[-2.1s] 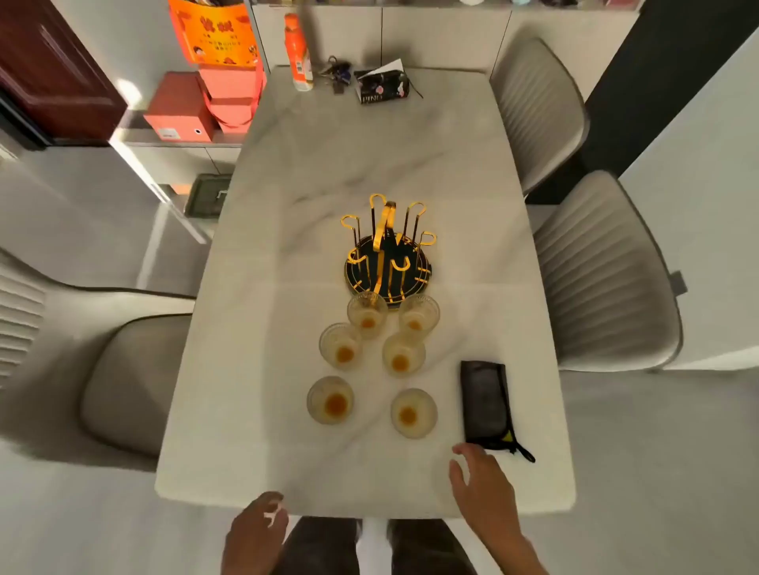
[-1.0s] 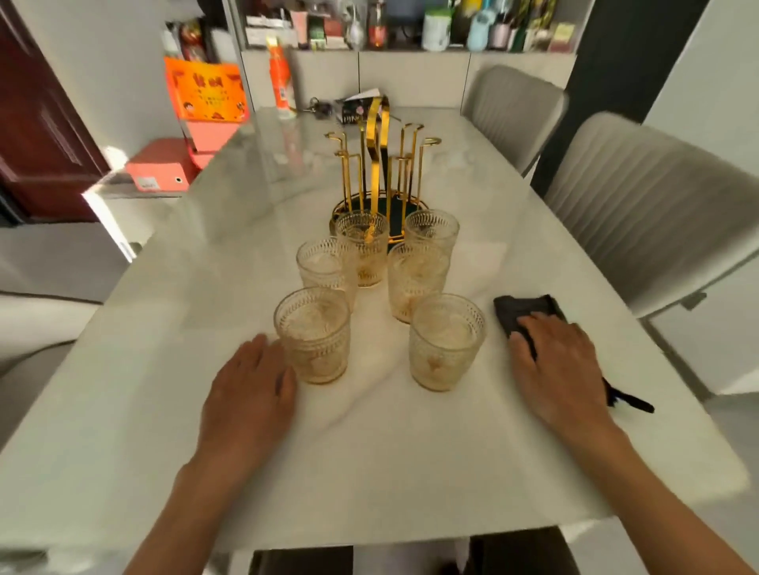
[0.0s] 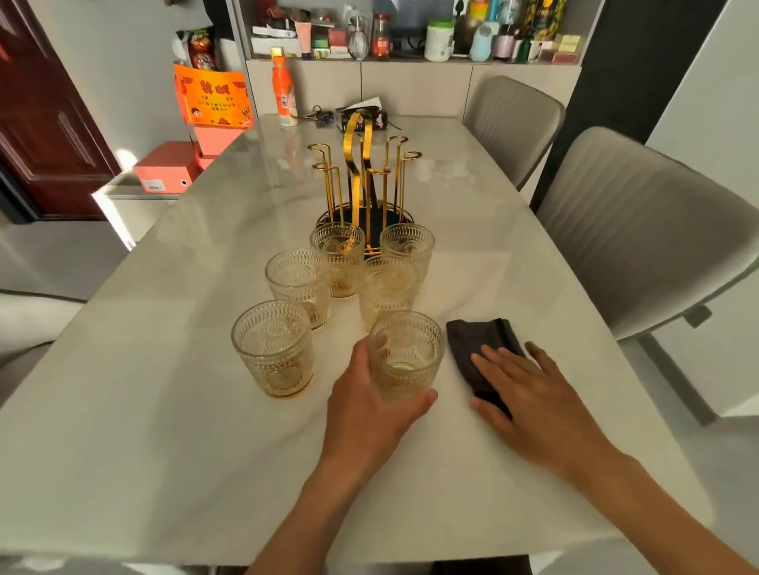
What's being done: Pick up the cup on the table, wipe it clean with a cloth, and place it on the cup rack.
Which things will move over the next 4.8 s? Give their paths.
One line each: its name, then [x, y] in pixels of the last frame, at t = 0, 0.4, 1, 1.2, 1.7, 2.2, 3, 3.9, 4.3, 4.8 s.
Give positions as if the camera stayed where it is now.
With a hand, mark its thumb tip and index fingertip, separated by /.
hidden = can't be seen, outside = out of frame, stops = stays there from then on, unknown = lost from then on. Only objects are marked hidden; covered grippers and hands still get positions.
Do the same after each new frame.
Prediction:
clear patterned glass cup: [406, 356] [376, 359] [398, 373] [421, 395] [403, 390] [413, 376] [395, 374] [398, 373] [401, 367] [402, 362]
dark gray cloth: [489, 359] [482, 373] [440, 433] [435, 439] [429, 445] [428, 424] [428, 412] [409, 424] [405, 411] [436, 406]
left hand: [438, 395]/[387, 333] [406, 405]/[355, 338] [403, 416]/[381, 335] [410, 433]/[405, 347] [362, 338]/[390, 342] [381, 325]/[405, 341] [356, 325]/[381, 323] [353, 304]/[390, 319] [368, 307]/[395, 327] [357, 303]/[376, 303]
right hand: [471, 395]/[478, 359] [537, 344]/[481, 338] [406, 481]/[387, 405] [420, 470]/[394, 430] [396, 481]/[370, 422] [395, 427]/[376, 392] [386, 423]/[381, 385] [358, 455]/[344, 387] [370, 428]/[349, 385] [380, 420]/[378, 380]

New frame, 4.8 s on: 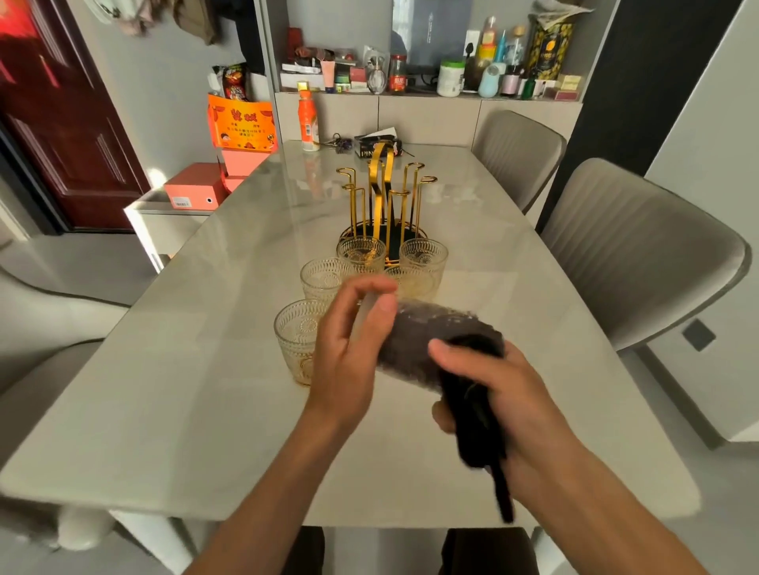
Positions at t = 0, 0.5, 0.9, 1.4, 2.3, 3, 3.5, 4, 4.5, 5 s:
clear patterned glass cup: [427, 341] [428, 344] [418, 358] [426, 388] [392, 353] [398, 355] [376, 344] [386, 332] [387, 346] [390, 344]
dark gray cloth: [457, 368] [438, 371] [429, 390] [472, 360] [432, 365] [436, 375] [419, 376] [407, 398] [424, 373] [408, 389]
left hand: [392, 292]/[405, 294] [393, 289]/[417, 309] [398, 304]/[414, 324] [451, 424]/[454, 326] [406, 320]/[373, 300] [397, 316]/[412, 303] [355, 313]/[398, 305] [368, 307]/[408, 308] [425, 330]/[407, 298] [377, 312]/[418, 307]
right hand: [412, 380]/[410, 351] [408, 399]/[395, 357] [402, 404]/[391, 366] [436, 357]/[434, 348] [436, 347]/[442, 285] [428, 323]/[444, 262] [406, 354]/[414, 287] [409, 337]/[433, 269] [439, 313]/[455, 254] [421, 346]/[435, 281]

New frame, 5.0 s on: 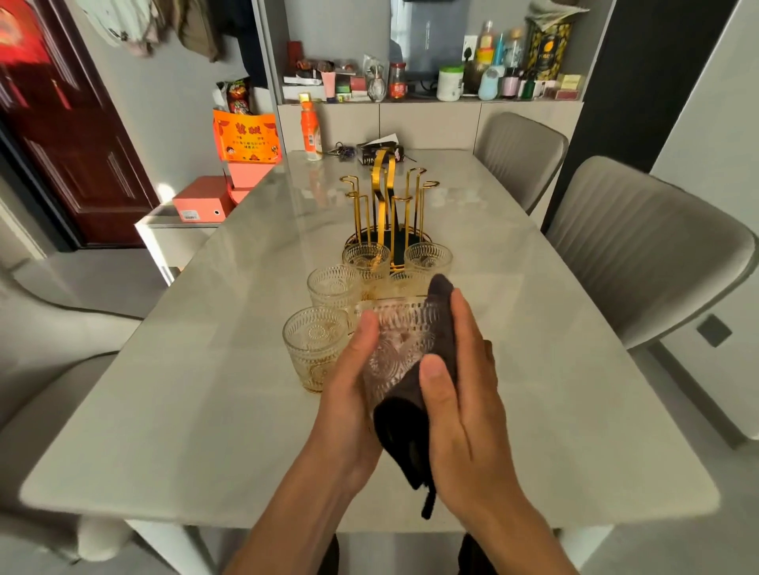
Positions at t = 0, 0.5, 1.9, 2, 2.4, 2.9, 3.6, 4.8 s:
clear patterned glass cup: [397, 347] [398, 351] [402, 339] [417, 361] [447, 369] [400, 347] [384, 356] [430, 384]
dark gray cloth: [415, 391] [430, 381] [454, 417] [482, 396] [494, 416] [475, 405] [447, 410] [480, 375]
left hand: [383, 317]/[424, 310] [440, 336]/[413, 299] [446, 377]/[408, 302] [462, 396]/[418, 312] [482, 412]/[439, 308] [439, 376]/[388, 307] [422, 380]/[377, 320] [457, 438]/[437, 343]
right hand: [427, 349]/[439, 285] [446, 330]/[449, 276] [476, 350]/[438, 340] [502, 339]/[450, 332] [487, 349]/[441, 352] [485, 339]/[453, 344] [508, 352]/[469, 324] [456, 361]/[441, 351]

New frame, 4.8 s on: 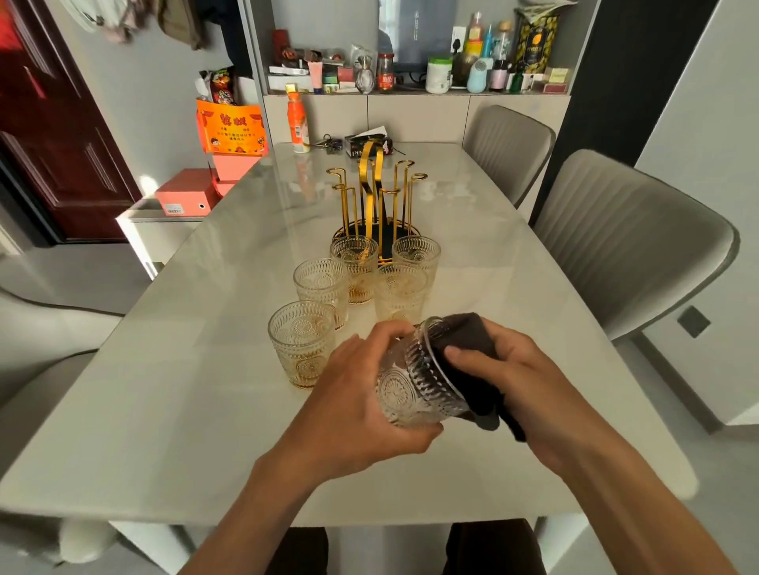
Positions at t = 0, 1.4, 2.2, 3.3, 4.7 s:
clear patterned glass cup: [417, 377] [406, 351] [405, 359] [388, 335] [337, 325]
dark gray cloth: [467, 368] [446, 390] [445, 374] [435, 352] [383, 355]
left hand: [444, 430]/[424, 336] [361, 315]/[390, 309] [364, 299]/[392, 309] [357, 299]/[370, 283] [299, 275]/[329, 275]
right hand: [443, 354]/[428, 344] [438, 344]/[417, 336] [429, 332]/[427, 332] [423, 320]/[412, 311] [383, 318]/[375, 301]

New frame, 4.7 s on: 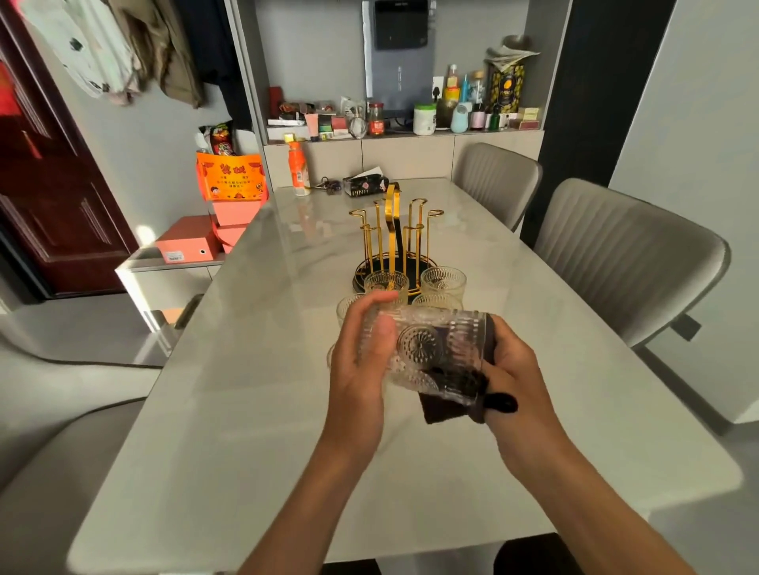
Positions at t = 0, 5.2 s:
clear patterned glass cup: [427, 352] [415, 241]
clear patterned glass cup: [332, 357] [367, 372]
dark gray cloth: [458, 377] [470, 399]
left hand: [391, 311]/[411, 309] [394, 400]/[349, 352]
right hand: [452, 343]/[446, 329] [486, 379]/[468, 360]

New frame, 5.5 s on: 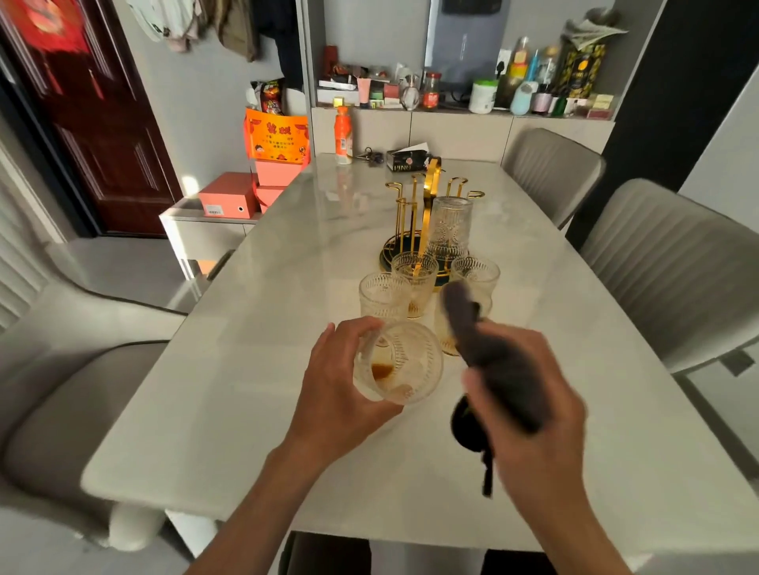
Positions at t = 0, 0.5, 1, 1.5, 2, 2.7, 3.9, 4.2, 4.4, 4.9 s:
clear patterned glass cup: [398, 363] [392, 369] [423, 383] [446, 382] [455, 378] [476, 373] [468, 364] [460, 379] [458, 361] [472, 343]
dark gray cloth: [493, 370] [429, 403] [453, 401] [481, 394] [456, 400] [486, 393] [457, 392] [451, 404] [475, 382] [464, 390]
left hand: [414, 394]/[383, 326] [427, 391]/[396, 335] [432, 408]/[425, 342] [421, 349]/[434, 334] [428, 324]/[454, 346] [429, 318]/[456, 321] [439, 316]/[453, 316] [450, 323]/[455, 331] [419, 310]/[447, 322] [452, 283]/[465, 300]
right hand: [464, 377]/[473, 336] [426, 444]/[400, 382] [436, 450]/[397, 389] [450, 417]/[442, 376] [431, 431]/[417, 373] [444, 421]/[441, 364] [439, 415]/[424, 351] [434, 416]/[415, 346] [436, 416]/[432, 361] [456, 405]/[439, 341]

